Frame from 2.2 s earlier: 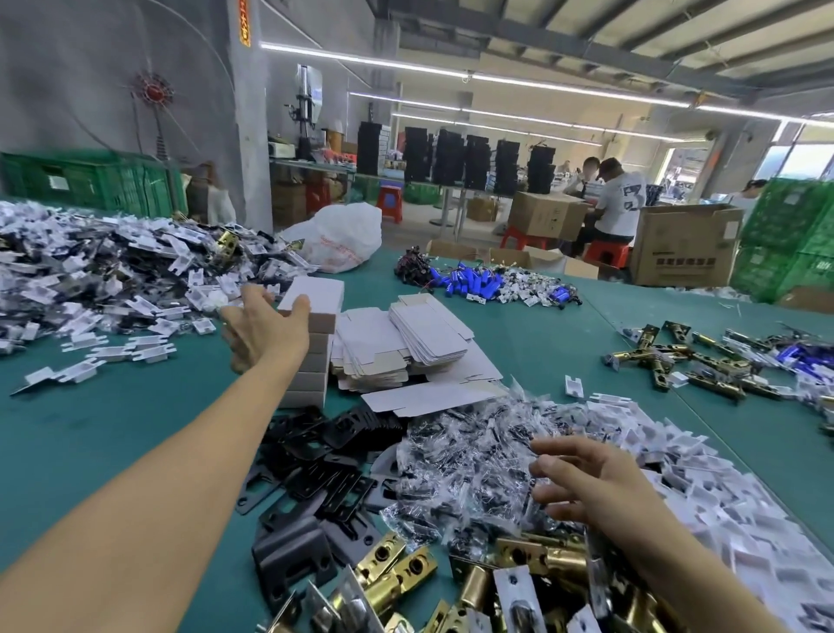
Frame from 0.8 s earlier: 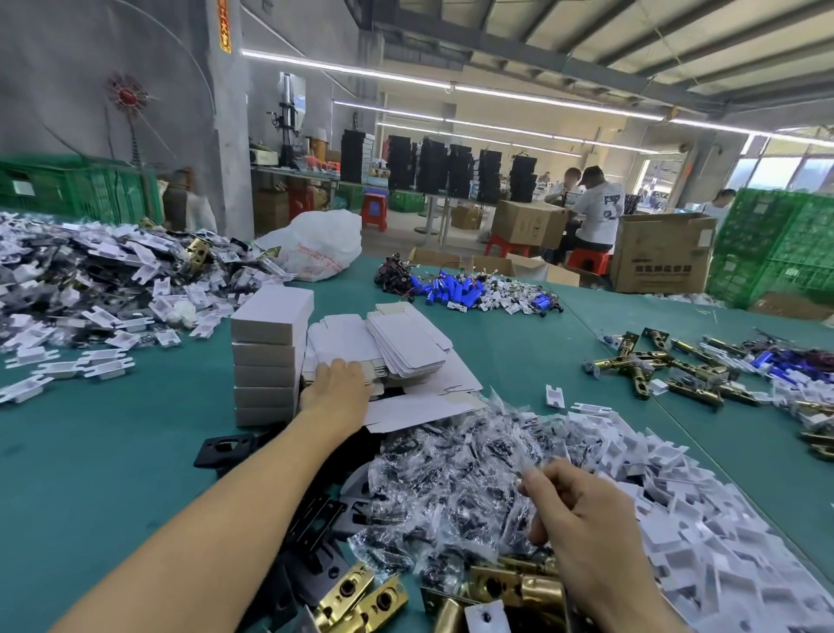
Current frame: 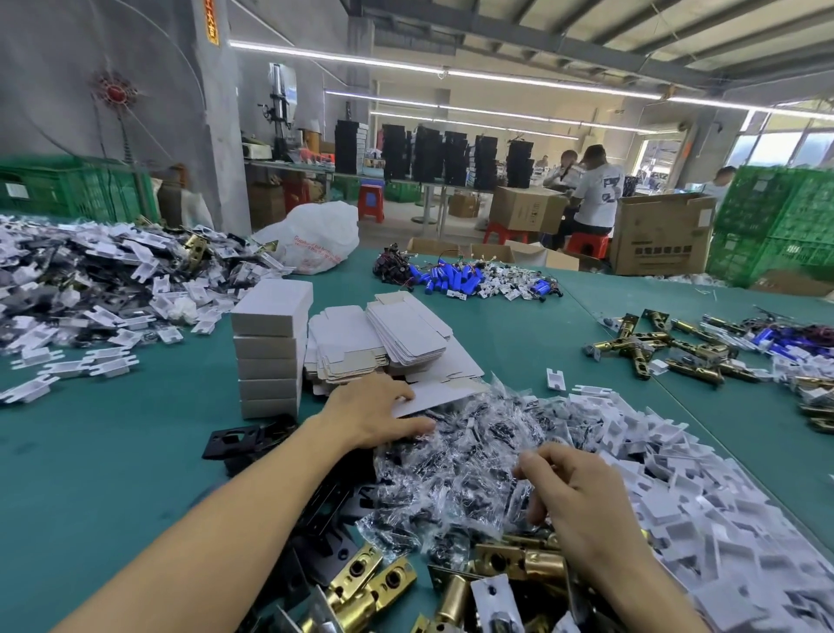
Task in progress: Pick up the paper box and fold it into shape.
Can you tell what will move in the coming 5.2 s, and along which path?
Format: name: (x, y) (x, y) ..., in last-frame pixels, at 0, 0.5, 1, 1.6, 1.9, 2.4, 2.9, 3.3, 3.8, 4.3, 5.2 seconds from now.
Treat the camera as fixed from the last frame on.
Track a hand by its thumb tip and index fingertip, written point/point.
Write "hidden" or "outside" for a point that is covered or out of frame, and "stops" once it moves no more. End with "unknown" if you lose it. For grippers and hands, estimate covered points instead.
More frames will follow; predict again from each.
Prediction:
white paper box: (430, 395) (505, 392) (453, 412) (419, 434) (427, 430) (435, 421) (445, 405) (440, 421) (432, 402) (431, 399) (433, 408)
left hand: (432, 421)/(412, 398) (443, 405)/(472, 378) (486, 464)/(418, 335) (447, 459)/(424, 351) (435, 451)/(415, 348) (463, 465)/(419, 343) (472, 436)/(441, 337) (472, 456)/(446, 363) (463, 441)/(410, 372) (458, 447)/(407, 385) (460, 462)/(449, 419)
right hand: (519, 454)/(516, 486) (515, 379)/(502, 421) (460, 424)/(468, 406) (428, 440)/(430, 400) (425, 425)/(424, 394) (433, 419)/(442, 435) (449, 388)/(428, 376) (442, 437)/(423, 390) (417, 437)/(427, 426) (407, 448)/(435, 430) (423, 453)/(431, 381)

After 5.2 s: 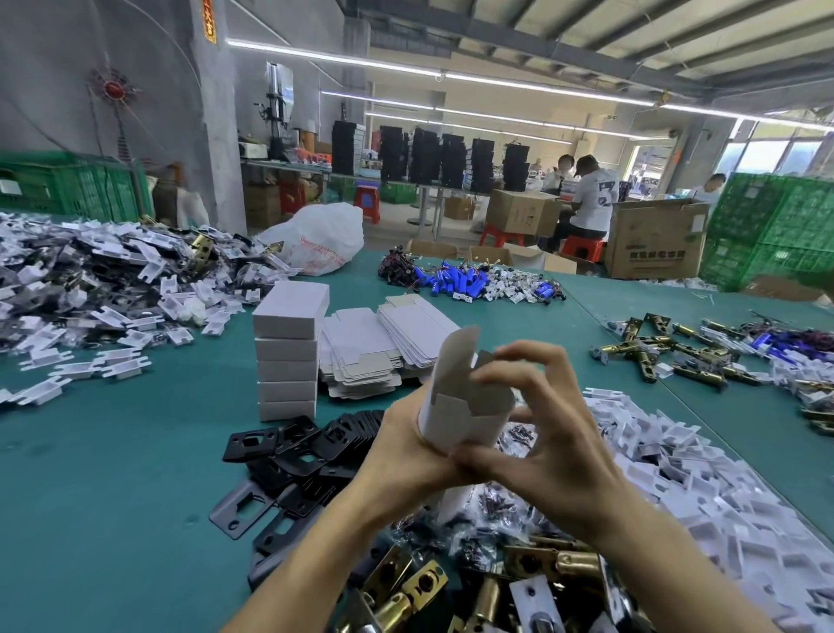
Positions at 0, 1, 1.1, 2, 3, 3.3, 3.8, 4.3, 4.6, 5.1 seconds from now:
white paper box: (463, 411) (454, 428) (455, 427) (478, 441) (456, 448) (458, 451) (457, 452) (455, 455) stops
left hand: (494, 465)/(480, 422) (477, 440)/(463, 400) (478, 442)/(462, 398) (483, 422)/(478, 360) (482, 425)/(439, 386) (484, 429)/(439, 396) (488, 440)/(442, 412) (484, 445)/(436, 377) (477, 416)/(455, 386) (471, 413)/(448, 378)
right hand: (461, 456)/(469, 385) (498, 412)/(501, 351) (494, 414)/(492, 371) (502, 433)/(497, 408) (484, 428)/(469, 405) (485, 421)/(471, 410) (494, 387)/(501, 349) (479, 413)/(468, 392) (485, 416)/(477, 394) (475, 409)/(476, 401)

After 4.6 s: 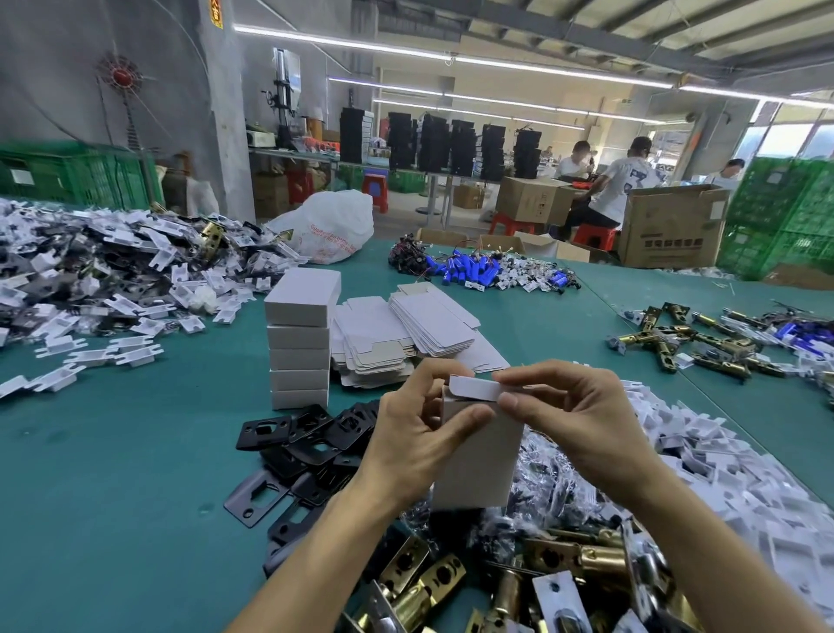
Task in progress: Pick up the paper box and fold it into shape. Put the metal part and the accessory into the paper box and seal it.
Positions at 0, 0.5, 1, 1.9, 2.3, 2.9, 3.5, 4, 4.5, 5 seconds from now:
white paper box: (477, 448) (478, 451) (477, 452) (478, 458) (498, 355) (416, 375) (410, 376) (387, 366) (409, 384) (435, 424)
brass door latch: (579, 557) (579, 557) (579, 557) (579, 557) (579, 557) (579, 557) (579, 557) (579, 557) (587, 532) (511, 356)
left hand: (499, 406)/(474, 375) (492, 403)/(467, 367) (503, 440)/(475, 379) (494, 417)/(487, 390) (453, 367)/(419, 354) (417, 338)/(475, 347) (464, 359)/(443, 347) (443, 355)/(378, 334) (452, 386)/(404, 345) (467, 454)/(467, 421)
right hand: (506, 406)/(497, 383) (495, 399)/(496, 391) (500, 399)/(494, 394) (505, 430)/(492, 401) (530, 374)/(552, 309) (441, 451)/(441, 394) (425, 430)/(424, 371) (518, 561)/(521, 527) (535, 498)/(524, 492) (560, 336)/(547, 315)

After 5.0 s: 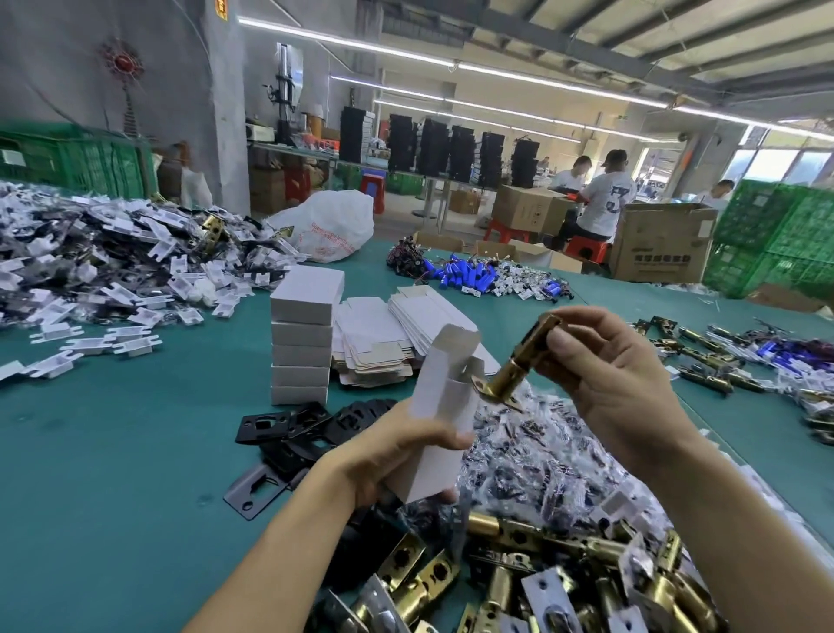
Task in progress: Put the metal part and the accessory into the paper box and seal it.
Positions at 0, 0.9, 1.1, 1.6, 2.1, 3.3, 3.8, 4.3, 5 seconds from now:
white paper box: (437, 424) (469, 418) (480, 415) (482, 425) (484, 427) (459, 404) (458, 401) (464, 406) (431, 372)
brass door latch: (519, 362) (475, 362) (480, 358) (494, 376) hidden hidden hidden hidden hidden
white plastic insert: hidden hidden hidden hidden hidden hidden hidden (551, 348) (511, 311)
left hand: (468, 454)/(466, 423) (473, 452)/(480, 423) (488, 459)/(489, 419) (487, 455)/(495, 434) (488, 456)/(495, 438) (482, 436)/(468, 415) (479, 431)/(469, 406) (486, 445)/(477, 420) (462, 411)/(456, 381)
right hand: (562, 345)/(550, 323) (476, 368)/(476, 355) (483, 363)/(485, 349) (497, 376)/(483, 364) (498, 370)/(488, 376) (664, 471)/(637, 453) (660, 466)/(620, 437) (553, 345)/(550, 321) (531, 299)/(528, 282)

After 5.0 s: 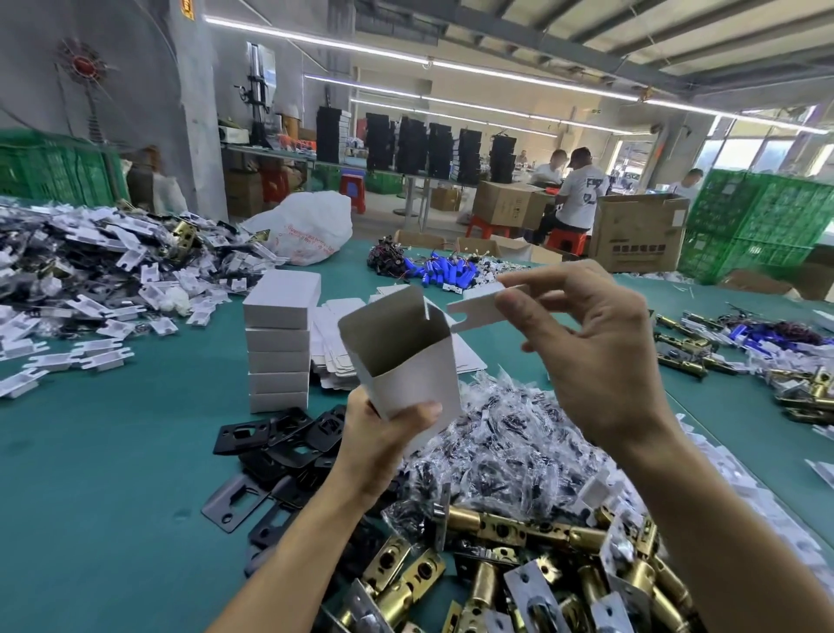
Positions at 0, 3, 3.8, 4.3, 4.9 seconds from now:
white paper box: (408, 372) (421, 429) (431, 417) (405, 381) (408, 371)
black strike plate: hidden (399, 352) (512, 371) (498, 424) (481, 485)
left hand: (440, 410)/(434, 379) (445, 434)/(436, 424) (444, 453)/(445, 429) (439, 411)/(418, 381) (436, 409)/(416, 385)
right hand: (500, 295)/(496, 279) (380, 358)/(373, 312) (513, 354)/(524, 370) (498, 368)/(494, 367) (491, 492)/(475, 481)

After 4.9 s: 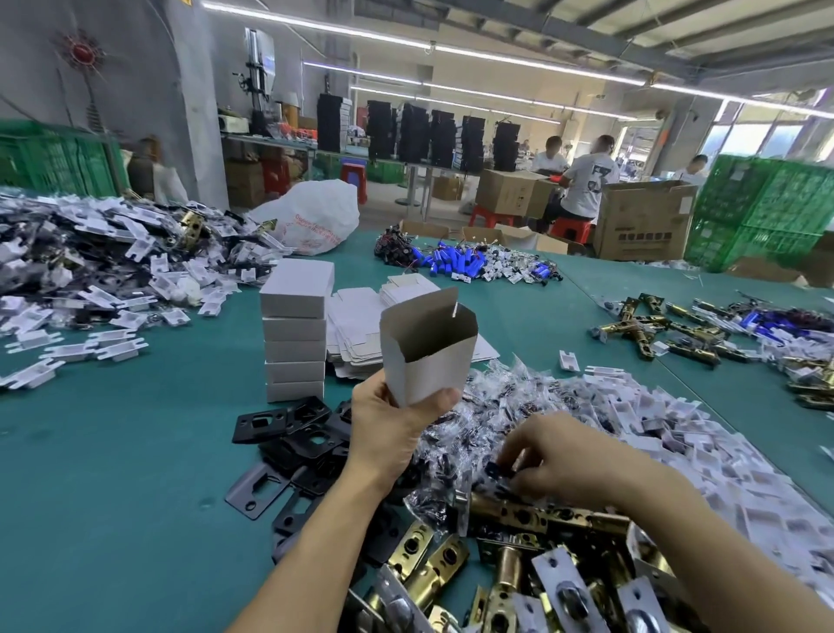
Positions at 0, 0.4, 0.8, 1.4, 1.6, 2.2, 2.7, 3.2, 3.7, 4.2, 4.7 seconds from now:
white paper box: (429, 359) (445, 375) (458, 388) (466, 400) (455, 386) (436, 377) (460, 395) (469, 411) stops
black strike plate: (502, 472) (497, 341) (467, 354) hidden hidden hidden hidden hidden hidden hidden hidden
small clear bag of screws: hidden hidden hidden hidden hidden (545, 463) (514, 349) (474, 371) hidden hidden hidden
left hand: (457, 397)/(436, 373) (464, 415)/(446, 391) (480, 425)/(467, 397) (484, 436)/(469, 404) (475, 425)/(461, 396) (463, 405)/(433, 383) (478, 429)/(460, 396) (481, 435)/(477, 408) (487, 451)/(478, 427) (490, 450)/(476, 427) (483, 462)/(471, 435)
right hand: (512, 479)/(495, 468) (513, 343)/(496, 330) (473, 335)/(449, 326) (478, 351)/(450, 357) (519, 327)/(506, 326) (531, 467)/(534, 444) (520, 338)/(522, 332) (465, 363)/(488, 356) (465, 369)/(474, 372) (463, 393)/(461, 389) (464, 410)/(465, 389)

